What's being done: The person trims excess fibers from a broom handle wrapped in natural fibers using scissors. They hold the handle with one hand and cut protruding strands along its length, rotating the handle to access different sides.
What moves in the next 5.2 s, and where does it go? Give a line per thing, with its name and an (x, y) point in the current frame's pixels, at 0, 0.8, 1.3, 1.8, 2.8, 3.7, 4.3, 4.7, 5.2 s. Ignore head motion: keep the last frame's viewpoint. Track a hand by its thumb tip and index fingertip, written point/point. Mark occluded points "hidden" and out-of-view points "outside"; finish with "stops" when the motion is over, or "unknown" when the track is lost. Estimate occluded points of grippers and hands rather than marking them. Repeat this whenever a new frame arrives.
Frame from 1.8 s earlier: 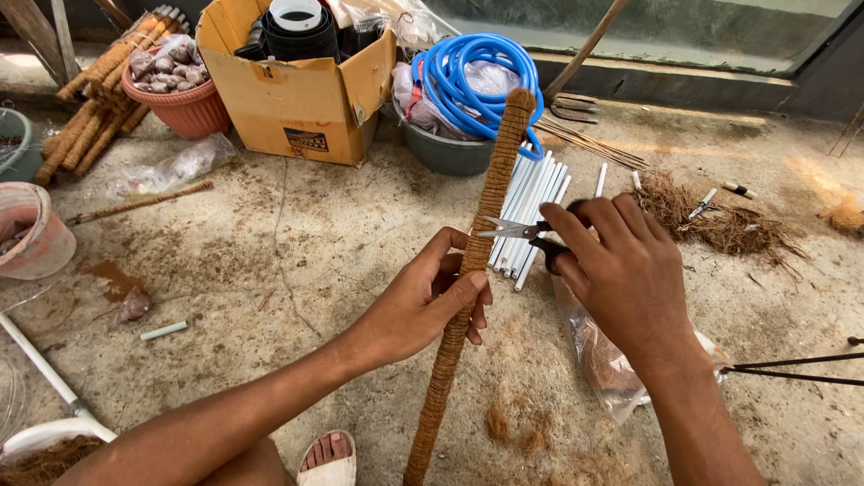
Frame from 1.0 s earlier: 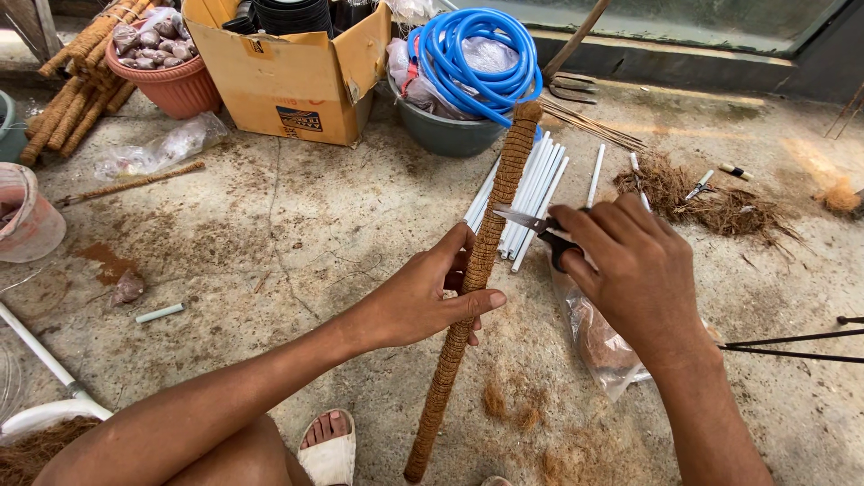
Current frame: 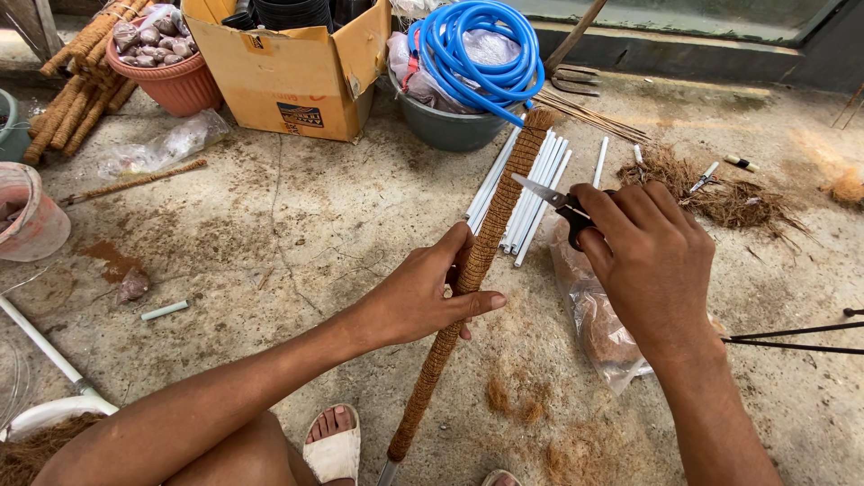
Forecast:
fiber-wrapped pole: (467, 286) (462, 284) (459, 282) (459, 282) (392, 180) (402, 204) (485, 242) (492, 277) (493, 282)
black-handled scissors: (560, 201) (570, 192) (566, 196) (559, 195) (467, 295) (483, 334) (579, 251) (610, 235) (621, 231)
left hand: (504, 300)/(478, 246) (499, 298)/(473, 250) (496, 292)/(467, 252) (492, 289)/(469, 253) (361, 148)/(403, 158) (389, 179)/(416, 173) (472, 293)/(467, 292) (475, 314)/(488, 309) (474, 314)/(492, 309)
right hand: (572, 224)/(582, 193) (589, 218)/(598, 184) (572, 234)/(593, 192) (567, 219)/(583, 193) (443, 325)/(440, 304) (457, 369)/(463, 335) (570, 286)/(596, 241) (601, 262)/(631, 227) (621, 248)/(643, 230)

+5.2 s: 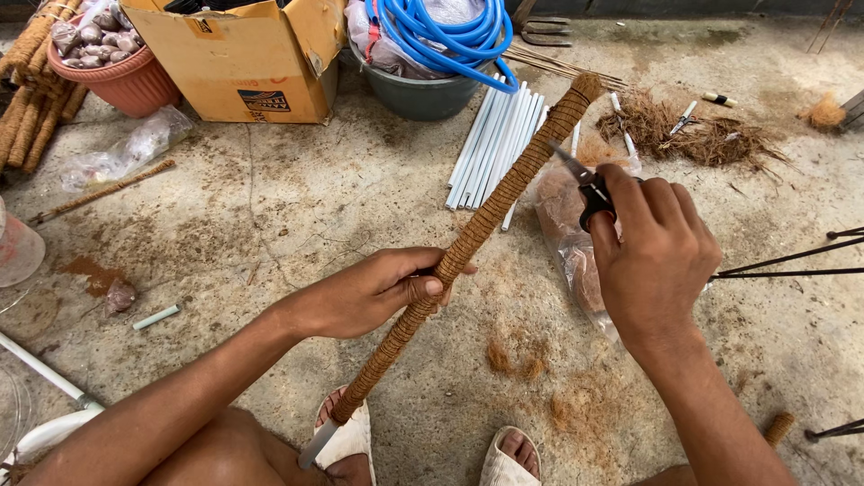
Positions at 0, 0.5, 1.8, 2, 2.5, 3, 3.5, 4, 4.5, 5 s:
fiber-wrapped pole: (462, 251) (453, 236) (456, 191) (454, 198) (417, 193) (403, 197) (405, 198) (410, 198) (421, 190) (424, 202)
black-handled scissors: (587, 181) (526, 209) (495, 240) (494, 243) (497, 249) (464, 268) (469, 261) (465, 266) (477, 249) (466, 264)
left hand: (445, 286)/(466, 278) (431, 248)/(472, 253) (425, 231)/(451, 229) (425, 231)/(447, 225) (401, 201)/(429, 200) (384, 188)/(418, 184) (389, 192)/(423, 187) (392, 194)/(426, 192) (404, 205)/(434, 199) (411, 216)/(444, 205)
right hand: (589, 198)/(609, 177) (534, 242)/(553, 196) (507, 265)/(515, 223) (509, 261)/(514, 226) (497, 278)/(501, 237) (479, 296)/(481, 246) (481, 279)/(486, 239) (474, 287)/(478, 246) (486, 278)/(492, 236) (474, 283)/(479, 249)

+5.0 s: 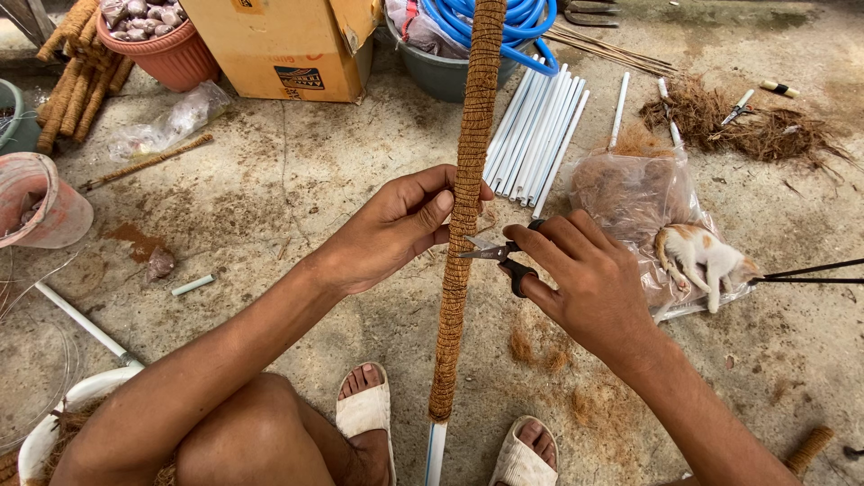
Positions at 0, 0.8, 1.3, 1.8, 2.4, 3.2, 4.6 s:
fiber-wrapped pole: (467, 186) (462, 177) (466, 188) (462, 190) (423, 161) (510, 139) (514, 153)
black-handled scissors: (504, 252) (515, 239) (513, 243) (517, 245) (491, 272) (553, 205) (531, 223)
left hand: (453, 200)/(486, 190) (464, 198)/(468, 190) (466, 214)/(482, 180) (465, 212)/(484, 184) (425, 158)/(442, 166) (494, 247)/(490, 238) (489, 232)/(472, 205)
right hand: (510, 273)/(518, 237) (533, 259)/(536, 222) (526, 266)/(532, 231) (524, 264)/(529, 233) (478, 316)/(475, 293) (558, 244)/(576, 195) (551, 251)/(556, 214)

